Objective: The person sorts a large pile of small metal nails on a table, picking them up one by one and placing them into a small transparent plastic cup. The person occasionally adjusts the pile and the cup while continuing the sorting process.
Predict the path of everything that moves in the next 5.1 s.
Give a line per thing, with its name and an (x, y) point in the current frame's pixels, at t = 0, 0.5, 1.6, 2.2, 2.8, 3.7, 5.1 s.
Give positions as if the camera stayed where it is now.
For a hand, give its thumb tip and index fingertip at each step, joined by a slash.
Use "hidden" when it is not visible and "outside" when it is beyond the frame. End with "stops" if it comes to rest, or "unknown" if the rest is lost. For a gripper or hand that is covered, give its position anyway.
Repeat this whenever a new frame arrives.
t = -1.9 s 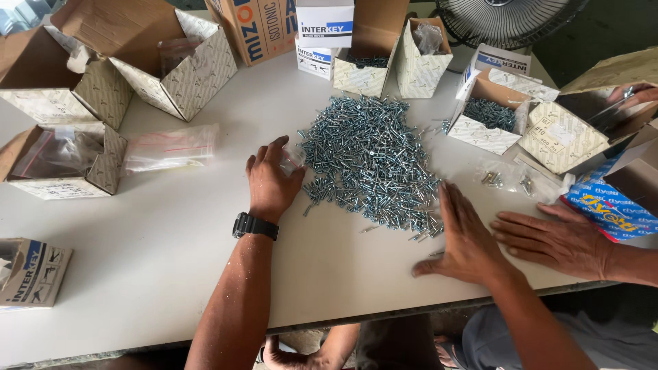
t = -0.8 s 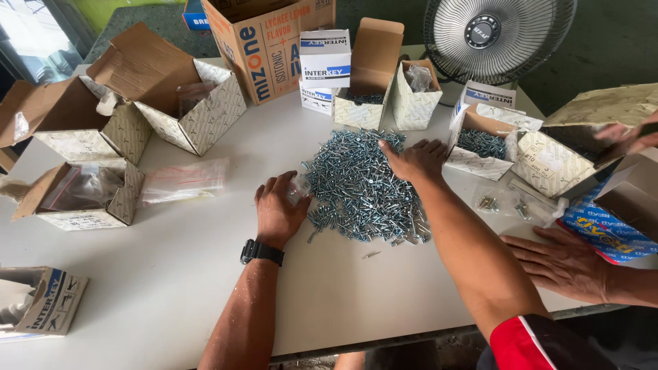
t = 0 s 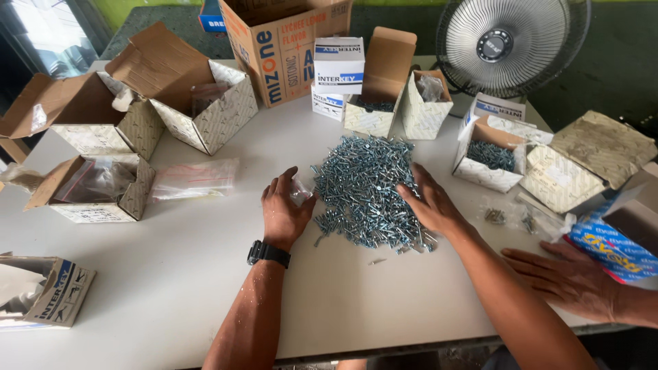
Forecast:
small transparent plastic cup: (300, 191) (292, 183) (287, 183) (309, 191) (310, 192) (319, 198) (319, 201)
left hand: (313, 195)/(295, 167) (312, 181)/(284, 158) (314, 182)/(279, 153) (336, 201)/(303, 161) (337, 203)/(311, 170) (341, 209)/(321, 173) (342, 210)/(323, 178)
right hand: (397, 185)/(410, 167) (387, 168)/(397, 143) (345, 227)/(332, 197) (390, 257)/(410, 187) (372, 184)/(386, 158) (399, 187)/(396, 180) (410, 186)/(409, 174)

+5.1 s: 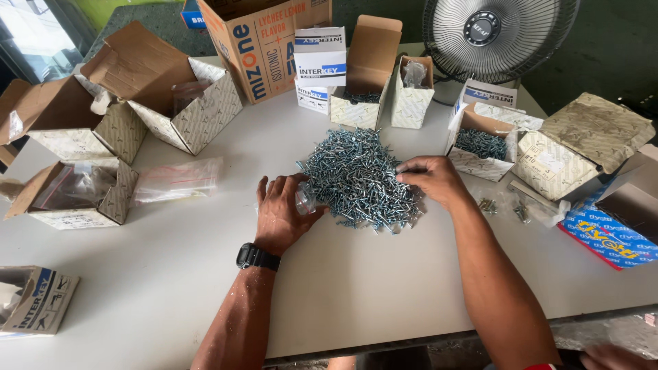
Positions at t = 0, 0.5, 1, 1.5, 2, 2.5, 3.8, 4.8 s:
right hand: (399, 180)/(398, 168) (397, 171)/(398, 163) (395, 171)/(394, 162) (404, 165)/(403, 157) (407, 159)/(407, 163) (390, 182)/(393, 176) (435, 146)/(427, 152) (404, 175)/(406, 171)

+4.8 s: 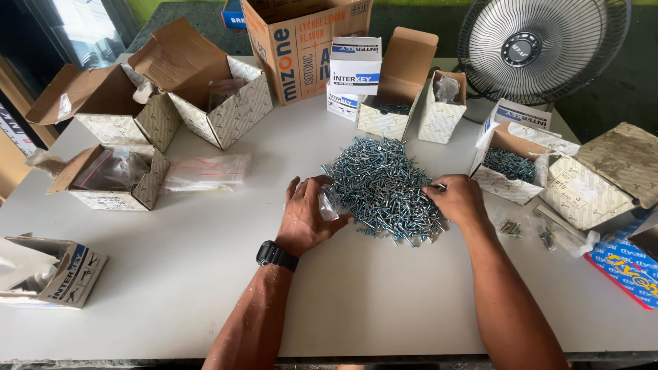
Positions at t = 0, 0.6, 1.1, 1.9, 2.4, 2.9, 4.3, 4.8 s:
small bunch of metal nails: hidden hidden (441, 183) (445, 192) (450, 189) hidden (375, 174) (336, 176)
left hand: (356, 218)/(333, 182) (355, 225)/(334, 181) (354, 221)/(332, 183) (354, 222)/(333, 185) (355, 222)/(334, 187) (354, 217)/(332, 185) (353, 214)/(329, 180) (343, 202)/(318, 178)
right hand: (426, 188)/(429, 185) (431, 176)/(433, 178) (458, 169)/(431, 165) (439, 183)/(431, 162) (446, 180)/(433, 162) (409, 191)/(411, 189) (383, 143)/(370, 149) (355, 139)/(333, 149)

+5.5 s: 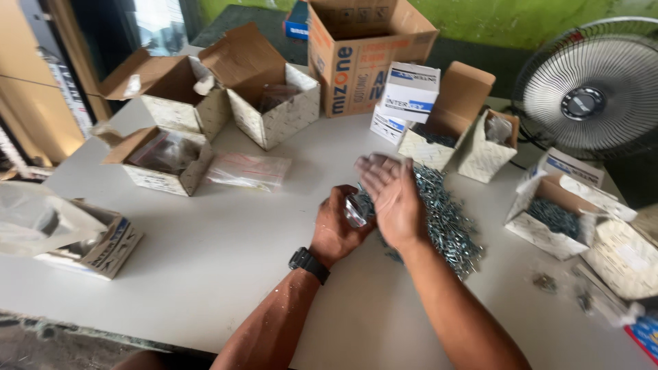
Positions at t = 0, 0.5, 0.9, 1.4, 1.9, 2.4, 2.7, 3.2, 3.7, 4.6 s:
small transparent plastic cup: (357, 210) (360, 213) (359, 215) (362, 216) (363, 217) (364, 216) (362, 216) (364, 216) stops
small bunch of metal nails: hidden hidden hidden hidden (447, 205) (450, 201) (447, 202) (463, 211) (457, 211) (446, 212)
left hand: (377, 219)/(354, 193) (384, 225)/(359, 196) (384, 228)/(360, 198) (384, 230)/(365, 199) (387, 230)/(366, 199) (386, 231)/(365, 199) (386, 231)/(364, 199) (387, 232)/(367, 201) (387, 233)/(367, 202) (387, 235)/(372, 204)
right hand: (413, 160)/(374, 154) (438, 214)/(434, 196) (427, 217)/(424, 208) (440, 208)/(441, 202) (443, 205)/(444, 196) (458, 193)/(446, 188) (453, 192)/(444, 190) (457, 205)/(457, 199) (441, 210)/(439, 201) (440, 220)/(434, 212)

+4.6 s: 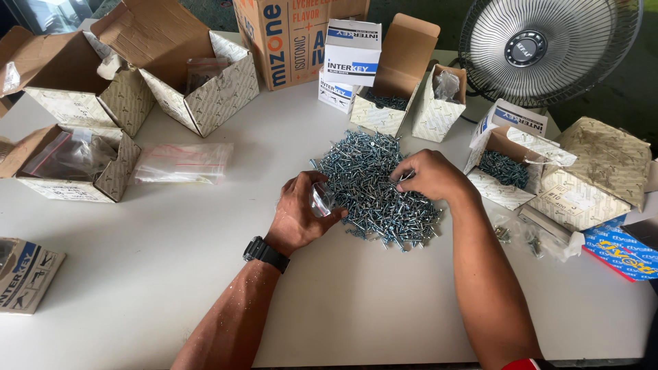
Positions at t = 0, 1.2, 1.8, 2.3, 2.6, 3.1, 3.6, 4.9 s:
small transparent plastic cup: (322, 199) (325, 198) (325, 202) (298, 184) (291, 182) (288, 182) (293, 185) (299, 188)
small bunch of metal nails: (403, 178) (331, 189) hidden hidden hidden hidden hidden hidden
left hand: (344, 212)/(325, 181) (351, 216)/(324, 182) (347, 216)/(325, 184) (329, 188)/(297, 167) (324, 182)/(290, 163) (321, 181)/(286, 163) (325, 184)/(291, 167) (329, 192)/(299, 170)
right hand: (398, 187)/(392, 180) (337, 193)/(332, 182) (336, 197)/(328, 178) (391, 169)/(388, 157) (384, 175)/(375, 158) (401, 165)/(397, 160) (394, 191)/(391, 176) (412, 187)/(403, 172)

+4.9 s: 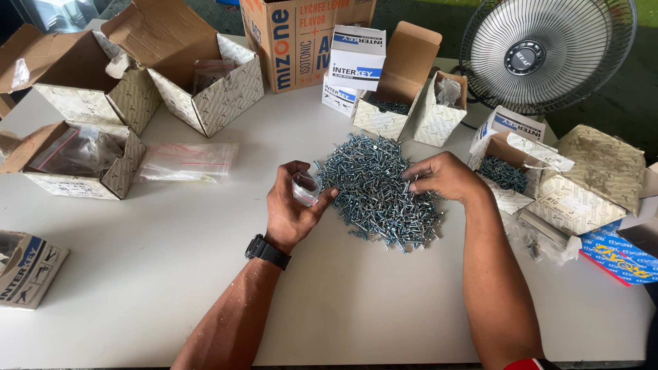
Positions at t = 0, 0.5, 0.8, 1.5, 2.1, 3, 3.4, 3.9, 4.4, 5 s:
small transparent plastic cup: (304, 188) (306, 189) (325, 196) (331, 199) stops
small bunch of metal nails: (409, 183) (407, 176) (380, 169) (341, 192) hidden hidden hidden hidden hidden hidden
left hand: (334, 192)/(305, 170) (336, 194)/(308, 170) (351, 208)/(323, 172) (357, 213)/(331, 180) (348, 210)/(328, 177) (345, 203)/(328, 176) stops
right hand: (413, 190)/(405, 175) (409, 176)/(404, 165) (385, 170)/(379, 158) (349, 187)/(333, 179) (392, 174)/(387, 153) (395, 181)/(388, 175) (394, 183)/(388, 175) (379, 188)/(370, 177) (381, 189)/(378, 183) (393, 182)/(394, 172)

